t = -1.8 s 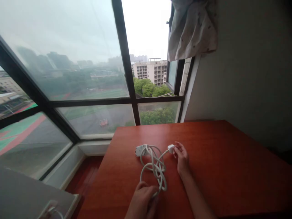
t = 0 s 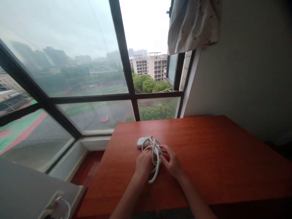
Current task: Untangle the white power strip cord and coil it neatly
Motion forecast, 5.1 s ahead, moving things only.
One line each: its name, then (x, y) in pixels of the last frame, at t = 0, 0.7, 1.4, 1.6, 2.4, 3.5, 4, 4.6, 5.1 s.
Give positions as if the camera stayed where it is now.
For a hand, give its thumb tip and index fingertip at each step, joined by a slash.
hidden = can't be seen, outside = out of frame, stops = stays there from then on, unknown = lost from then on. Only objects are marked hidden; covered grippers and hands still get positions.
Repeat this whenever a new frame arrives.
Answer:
white power strip with cord: (152, 151) (152, 154) (153, 154) (154, 154) (149, 157) (153, 150) (153, 145) (156, 151) (154, 151)
left hand: (155, 157)/(154, 155) (139, 163)/(140, 162) (148, 167)/(149, 163) unknown
right hand: (161, 156)/(160, 147) (162, 154)/(162, 155) (163, 153)/(163, 155) (163, 153)/(163, 156) (163, 153)/(164, 156) (167, 152)/(164, 150) (176, 158)/(171, 156) (182, 161)/(179, 153) (177, 165)/(172, 158)

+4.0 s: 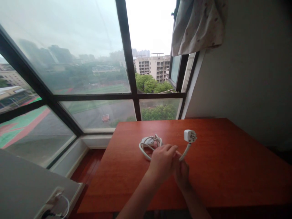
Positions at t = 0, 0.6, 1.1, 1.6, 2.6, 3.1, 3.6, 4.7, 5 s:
white power strip with cord: (154, 145) (157, 151) (155, 151) (154, 151) (152, 154) (151, 148) (154, 152) (155, 156) (155, 157)
left hand: (176, 155)/(178, 149) (138, 155)/(142, 149) (142, 155)/(140, 146) (147, 158)/(146, 147) (141, 166)/(145, 159) (158, 161)/(163, 153) (156, 157)/(156, 152) (161, 161)/(163, 160) (157, 160)/(161, 160)
right hand: (176, 159)/(172, 157) (182, 162)/(180, 154) (178, 166)/(173, 158) (170, 168)/(167, 168) (162, 160)/(162, 158) (165, 162)/(162, 158) (166, 160)/(166, 147) (170, 158)/(170, 146) (172, 156)/(169, 146)

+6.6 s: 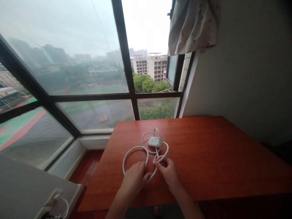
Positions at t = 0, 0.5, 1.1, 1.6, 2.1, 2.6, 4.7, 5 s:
white power strip with cord: (153, 147) (153, 147) (154, 145) (158, 149) (161, 147) (160, 148) (148, 145) (147, 145)
left hand: (148, 174)/(145, 172) (141, 178)/(143, 177) (132, 164)/(133, 166) (137, 168)/(143, 157) (165, 156)/(165, 155) (162, 153)/(162, 156) (139, 146)/(142, 145) (138, 145)/(142, 144)
right hand: (155, 161)/(157, 161) (168, 154)/(164, 150) (164, 141)/(165, 145) (170, 151)/(170, 154) (167, 153)/(166, 157) (165, 158)/(164, 160) unknown

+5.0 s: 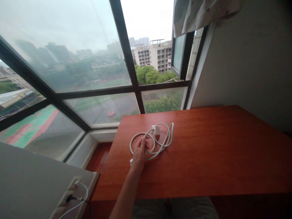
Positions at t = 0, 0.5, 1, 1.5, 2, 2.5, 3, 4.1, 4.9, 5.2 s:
white power strip with cord: (154, 139) (154, 138) (159, 139) (160, 140) (159, 138) (157, 137) (157, 137) (154, 145) (168, 152) (169, 148)
left hand: (145, 139)/(149, 138) (146, 139)/(148, 138) (151, 142)/(150, 141) (161, 157)/(160, 155) (153, 145)/(155, 146) (154, 146)/(157, 146) (154, 146)/(157, 145) (152, 142)/(155, 142) (153, 151)/(156, 150) (153, 152)/(156, 152)

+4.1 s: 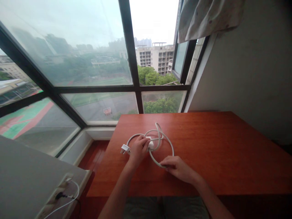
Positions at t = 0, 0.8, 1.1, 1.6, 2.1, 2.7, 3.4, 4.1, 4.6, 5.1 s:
white power strip with cord: (151, 145) (164, 152) (165, 148) (165, 147) (157, 137) (154, 141) (147, 140) (162, 152) (161, 153) (159, 153)
left hand: (149, 141)/(152, 141) (149, 150)/(153, 150) (150, 152)/(152, 152) (145, 138)/(144, 133) (153, 141)/(154, 130) (152, 145)/(158, 138) (143, 145)/(139, 132) (156, 166)/(158, 153) (128, 154)/(132, 149) (128, 153)/(131, 147)
right hand: (166, 169)/(159, 167) (194, 148)/(190, 153) (201, 148)/(191, 143) (187, 159)/(183, 148) (162, 139)/(160, 131) (168, 139)/(166, 128) (176, 141)/(180, 135) (192, 144)/(188, 140) (189, 145)/(185, 141) (186, 147)/(184, 144)

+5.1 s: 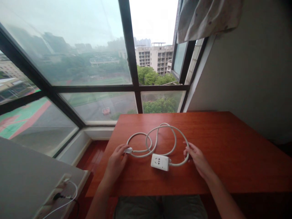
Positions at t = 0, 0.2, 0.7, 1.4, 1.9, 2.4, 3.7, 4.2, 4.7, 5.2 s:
left hand: (127, 153)/(130, 147) (129, 149)/(130, 144) (140, 143)/(140, 141) (137, 138)/(138, 133) (133, 136)/(133, 140) (134, 139)/(133, 141) (139, 148)/(137, 144) (154, 166)/(155, 164) (151, 157)/(149, 151) (136, 153)/(138, 152)

